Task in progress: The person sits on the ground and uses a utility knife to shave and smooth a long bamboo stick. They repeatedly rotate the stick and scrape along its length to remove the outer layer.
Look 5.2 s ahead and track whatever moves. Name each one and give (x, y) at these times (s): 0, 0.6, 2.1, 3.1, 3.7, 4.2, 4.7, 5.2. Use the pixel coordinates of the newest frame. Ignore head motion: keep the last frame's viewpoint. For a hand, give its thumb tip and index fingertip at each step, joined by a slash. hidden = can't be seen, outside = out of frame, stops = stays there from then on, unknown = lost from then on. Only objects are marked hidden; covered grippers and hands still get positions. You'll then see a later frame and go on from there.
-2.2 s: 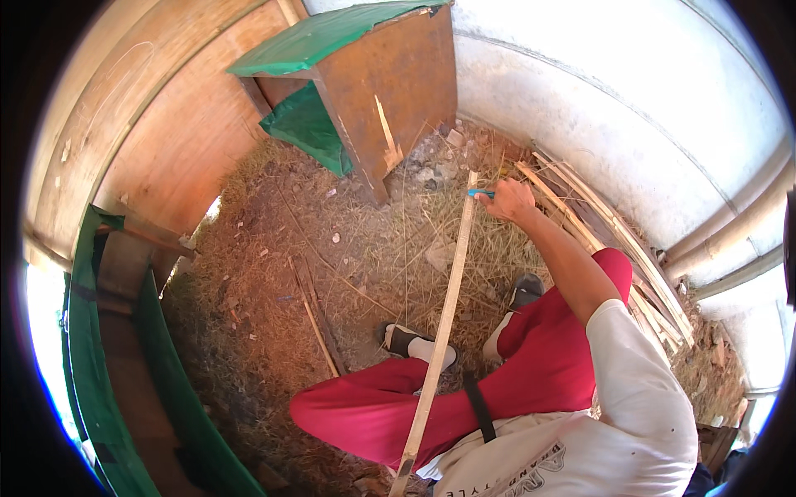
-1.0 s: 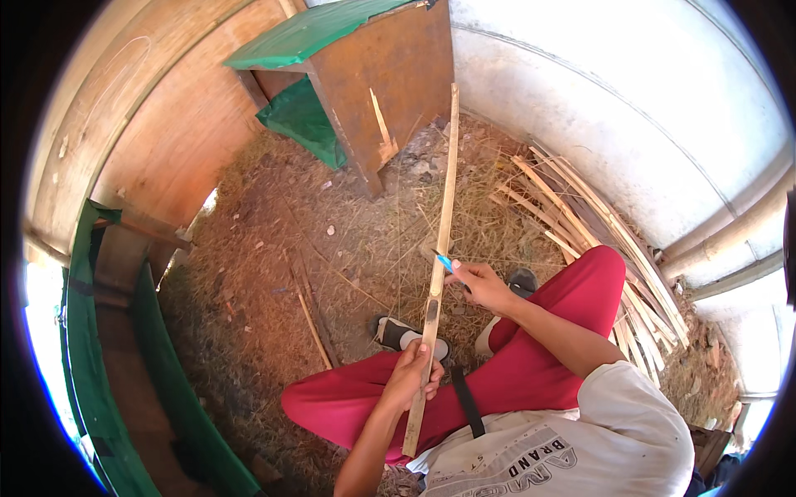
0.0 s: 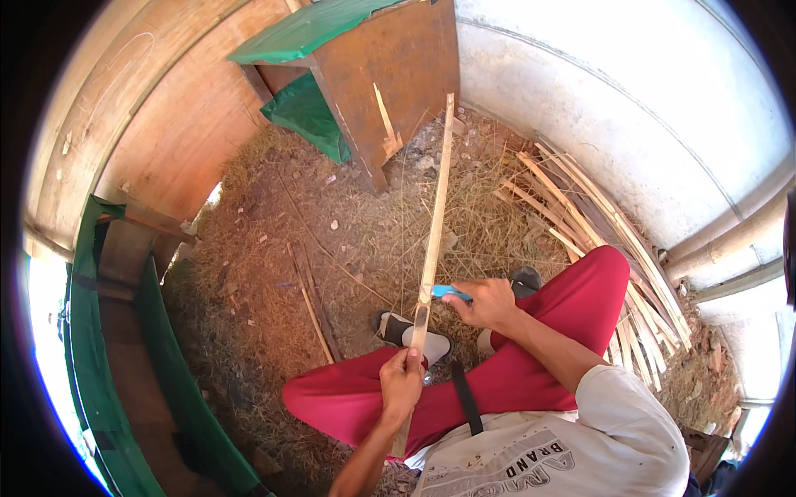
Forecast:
long bamboo strip: (429, 271) (435, 304) (437, 329) (407, 259) (451, 259) (458, 236) (479, 218) (485, 206)
blue utility knife: (448, 292) (470, 240) (477, 178) (496, 222) (510, 212) (533, 203) (560, 195) (568, 193)
left hand: (415, 352)/(424, 365) (407, 411)/(416, 421) (377, 461)/(383, 459) (366, 394)/(374, 399) (380, 333)/(374, 317) (367, 295)/(356, 278) (287, 365)/(281, 369) (279, 404)/(281, 400)
right hand: (449, 298)/(458, 285) (465, 249)/(474, 242) (466, 184)/(480, 188) (474, 229)/(480, 241) (494, 201)/(479, 208) (516, 190)/(506, 197) (546, 179)/(536, 185) (555, 172)/(546, 177)

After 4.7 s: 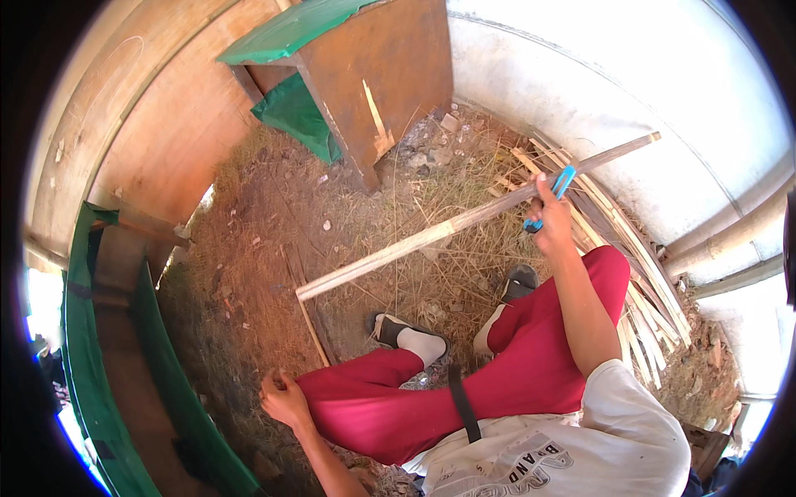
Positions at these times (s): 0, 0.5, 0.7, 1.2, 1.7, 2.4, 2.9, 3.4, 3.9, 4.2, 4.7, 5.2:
long bamboo strip: (473, 217) (478, 205) (480, 205) (479, 207) (470, 211) (432, 224) (430, 236) (365, 242) (360, 249) (350, 235) (317, 226) (259, 155)
blue utility knife: (556, 193) (564, 190) (565, 192) (562, 195) (551, 197) (519, 207) (490, 215) (485, 238) (442, 259) (446, 247) (443, 265) (490, 212)
left hand: (281, 370)/(275, 374) (274, 408)/(277, 405) (291, 432)/(273, 422) (331, 427)/(315, 403) (279, 386)/(277, 383) (423, 281)/(416, 271) (418, 241)/(416, 239) (338, 251)/(339, 252) (335, 250)/(338, 254) (351, 261)/(356, 265) (350, 235)/(339, 214) (249, 171)/(267, 157)
right hand: (541, 176)/(531, 182) (551, 169)/(541, 174) (555, 171)/(545, 175) (552, 173)/(542, 178) (536, 178)/(528, 181) (507, 190)/(496, 194) (471, 214)/(457, 222) (460, 235)/(469, 220) (446, 267)/(444, 248) (446, 255)/(448, 242) (440, 264)/(435, 249) (471, 212)/(472, 212)

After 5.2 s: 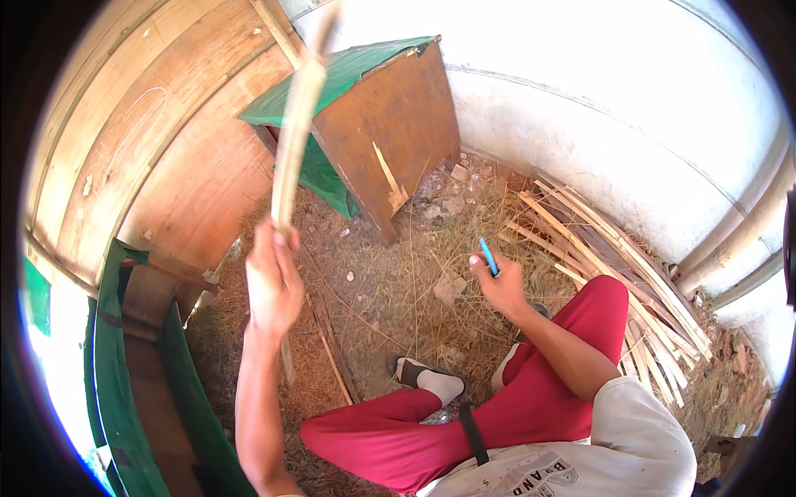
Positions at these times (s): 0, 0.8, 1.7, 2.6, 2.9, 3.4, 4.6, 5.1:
long bamboo strip: (281, 224) (435, 362) (423, 364) (416, 365) (416, 372) (415, 384) (405, 439) (414, 407)
blue utility knife: (489, 258) (474, 287) (458, 296) (443, 311) (444, 318) (439, 323) (480, 270) (457, 293)
left hand: (274, 237)/(288, 225) (414, 394)/(429, 396) (418, 371)/(424, 377) (411, 371)/(422, 381) (412, 380)/(422, 392) (411, 389)/(422, 402) (393, 464)/(403, 476) (411, 419)/(417, 426)
right hand: (471, 260)/(473, 260) (449, 292)/(453, 302) (441, 321)/(445, 324) (446, 318)/(449, 306) (445, 325)/(450, 313) (442, 331)/(448, 318) (479, 272)/(492, 276) (454, 298)/(463, 299)

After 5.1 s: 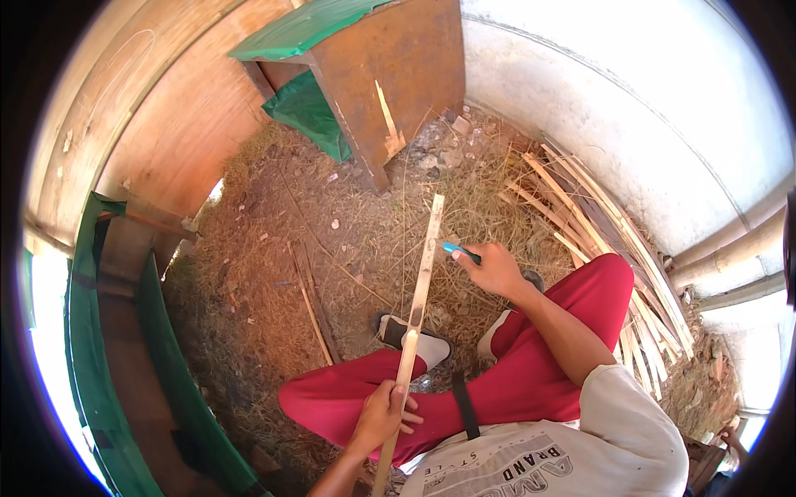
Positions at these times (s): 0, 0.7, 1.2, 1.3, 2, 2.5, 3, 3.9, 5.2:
long bamboo strip: (404, 373) (411, 339) (418, 361) (416, 367) (404, 404) (395, 389) (407, 348) (411, 341) (403, 349)
blue utility knife: (459, 251) (437, 284) (447, 265) (447, 265) (458, 252) (485, 248) (448, 267) (438, 281) (434, 292)
left hand: (400, 386)/(405, 393) (410, 346)/(414, 350) (416, 375)/(421, 381) (413, 382)/(417, 388) (397, 426)/(403, 434) (391, 409)/(400, 417) (401, 362)/(415, 371) (415, 349)/(408, 359) (403, 362)/(403, 373)
right hand: (457, 256)/(463, 258) (439, 291)/(442, 282) (448, 271)/(455, 264) (446, 270)/(453, 263) (459, 253)/(470, 253) (483, 249)/(502, 256) (447, 271)/(450, 270) (440, 288)/(447, 277) (435, 297)/(439, 292)

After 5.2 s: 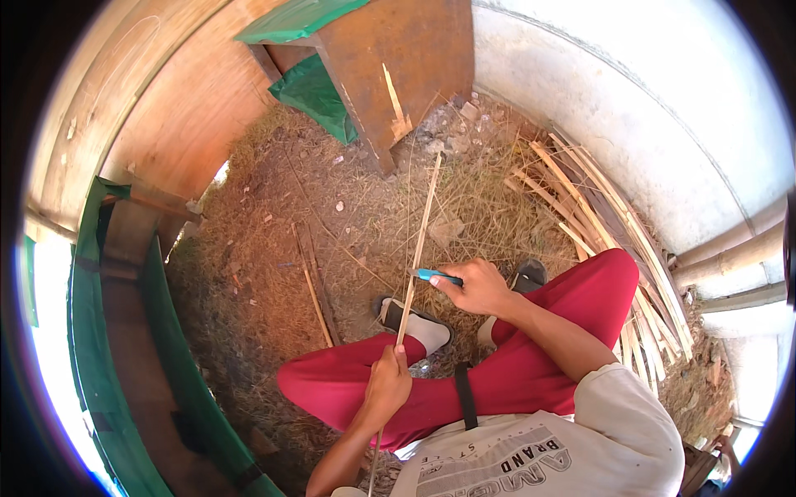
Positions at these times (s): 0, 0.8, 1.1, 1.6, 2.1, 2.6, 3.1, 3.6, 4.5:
long bamboo strip: (402, 333) (417, 357) (413, 379) (406, 388) (395, 362) (411, 321) (412, 329) (415, 349) (401, 361)
blue utility knife: (435, 276) (456, 244) (469, 230) (461, 234) (475, 228) (447, 265) (443, 267) (459, 242) (476, 233)
left hand: (401, 346)/(401, 357) (421, 372)/(413, 379) (408, 406)/(403, 413) (403, 405)/(402, 416) (386, 377)/(398, 389) (406, 328)/(417, 337) (408, 327)/(417, 342) (409, 358)/(419, 372) (390, 384)/(403, 396)
right hand: (436, 282)/(440, 277) (454, 252)/(463, 249) (465, 234)/(473, 232) (462, 240)/(475, 240) (475, 233)/(491, 238) (446, 270)/(449, 268) (442, 273)/(449, 261) (459, 248)/(466, 241) (479, 238)/(493, 242)

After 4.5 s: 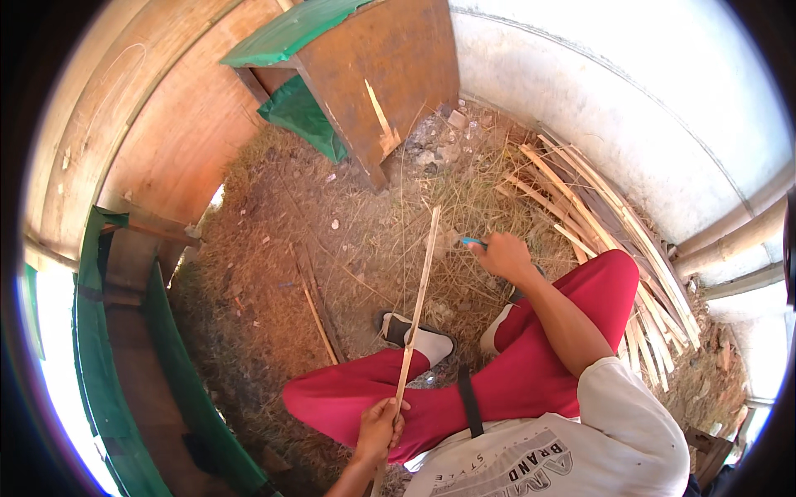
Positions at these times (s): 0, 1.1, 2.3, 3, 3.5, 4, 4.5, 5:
long bamboo strip: (403, 375) (416, 334) (422, 399) (404, 366) (405, 359) (405, 360) (405, 358) (416, 349)
blue utility knife: (471, 242) (439, 279) (489, 229) (479, 247) (500, 236) (515, 224) (520, 234) (492, 236)
left hand: (394, 398)/(408, 409) (410, 343)/(424, 353) (403, 432)/(416, 442) (392, 406)/(409, 412) (392, 401)/(410, 409) (393, 401)/(411, 407) (393, 399)/(411, 405) (403, 387)/(420, 395)
right hand: (474, 248)/(489, 250) (440, 285)/(442, 276) (483, 232)/(495, 235) (539, 209)/(460, 258) (526, 247)/(484, 263) (509, 224)/(511, 250) (556, 242)/(531, 267) (472, 261)/(479, 258)

